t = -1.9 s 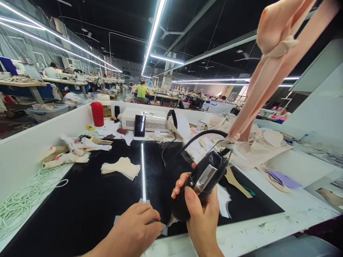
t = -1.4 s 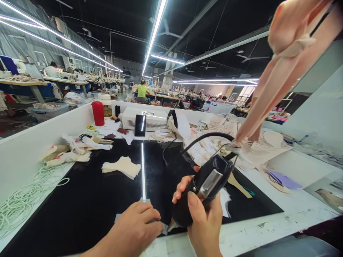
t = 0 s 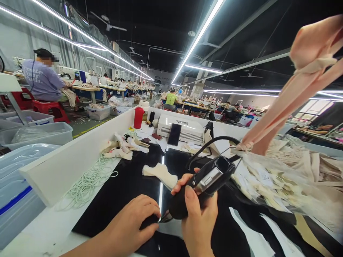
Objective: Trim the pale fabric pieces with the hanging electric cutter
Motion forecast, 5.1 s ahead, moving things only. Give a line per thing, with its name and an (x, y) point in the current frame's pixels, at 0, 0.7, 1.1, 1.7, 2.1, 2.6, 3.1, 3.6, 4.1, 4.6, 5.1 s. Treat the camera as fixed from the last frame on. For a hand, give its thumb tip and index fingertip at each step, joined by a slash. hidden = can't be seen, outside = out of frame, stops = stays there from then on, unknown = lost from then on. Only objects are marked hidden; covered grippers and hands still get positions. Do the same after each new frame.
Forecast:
black electric cutter: (202, 187) (201, 192) (224, 194) (229, 194) (224, 193) (223, 199) (219, 206) (246, 200) (226, 192) (229, 195) (230, 199)
pale translucent fabric piece: (168, 226) (166, 228) (178, 232) (186, 236) (183, 235) (180, 238) (176, 239) (171, 221) (171, 221) (170, 223) (170, 226)
left hand: (152, 226)/(160, 222) (148, 214)/(161, 217) (145, 229)/(161, 241) (171, 252)/(185, 224) outside/(184, 224) outside/(185, 224) outside/(188, 225) (157, 200)/(158, 207) outside/(180, 222) outside/(181, 222) outside/(182, 224)
right hand: (188, 183)/(197, 173) (187, 190)/(194, 179) (206, 188)/(214, 178) (211, 189)/(219, 180) (207, 188)/(214, 180) (205, 194)/(212, 184) (202, 202)/(207, 189) (226, 192)/(233, 185) (209, 187)/(218, 179) (209, 191)/(218, 181) (210, 193)/(218, 184)

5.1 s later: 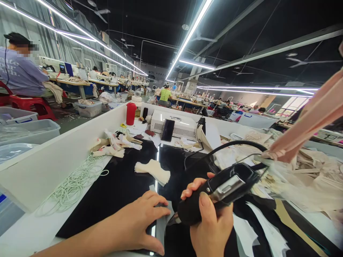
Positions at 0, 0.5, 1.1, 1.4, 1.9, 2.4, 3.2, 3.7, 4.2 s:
black electric cutter: (219, 193) (219, 203) (227, 213) (243, 202) (220, 205) (224, 208) (221, 210) (223, 219) (248, 203)
pale translucent fabric piece: (162, 221) (163, 220) (166, 221) (170, 228) (169, 231) (170, 231) (173, 227) (173, 229) (175, 231)
left hand: outside/(174, 219) outside/(175, 218) (160, 237)/(169, 217) (162, 228)/(164, 234) (161, 248)/(171, 236) (162, 245)/(173, 235) outside/(179, 243) outside/(174, 247) outside/(187, 241)
right hand: (199, 188)/(208, 178) (203, 197)/(208, 184) (209, 202)/(214, 189) (225, 191)/(235, 184) (209, 198)/(216, 186) (210, 198)/(218, 187) (209, 199)/(217, 188) (211, 204)/(217, 191) (223, 191)/(231, 183)

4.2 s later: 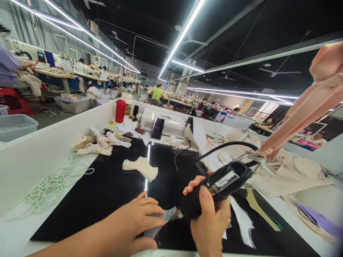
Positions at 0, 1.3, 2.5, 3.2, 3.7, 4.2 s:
black electric cutter: (215, 188) (218, 184) (235, 172) stops
pale translucent fabric piece: (160, 223) (156, 221) (147, 210) (142, 166) (142, 166) hidden
left hand: (153, 255)/(170, 230) (150, 215)/(159, 206) (152, 196)/(147, 196) (139, 157)/(138, 159) (140, 162)/(139, 163) (182, 218)/(186, 228)
right hand: (201, 182)/(209, 175) (205, 178)/(213, 173) (159, 199)/(157, 198) (149, 163)/(146, 165) (152, 209)/(152, 207) (224, 248)/(214, 236)

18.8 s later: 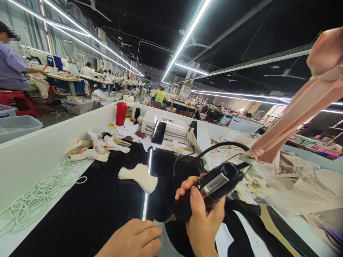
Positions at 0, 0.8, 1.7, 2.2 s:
black electric cutter: (208, 190) (200, 188) (257, 228) (254, 229)
left hand: (160, 249)/(160, 243) (160, 247)/(160, 243) outside/(166, 249) outside/(165, 250)
right hand: (194, 184)/(202, 181) (186, 183)/(194, 178) (232, 219)/(240, 208) (230, 220)/(238, 209)

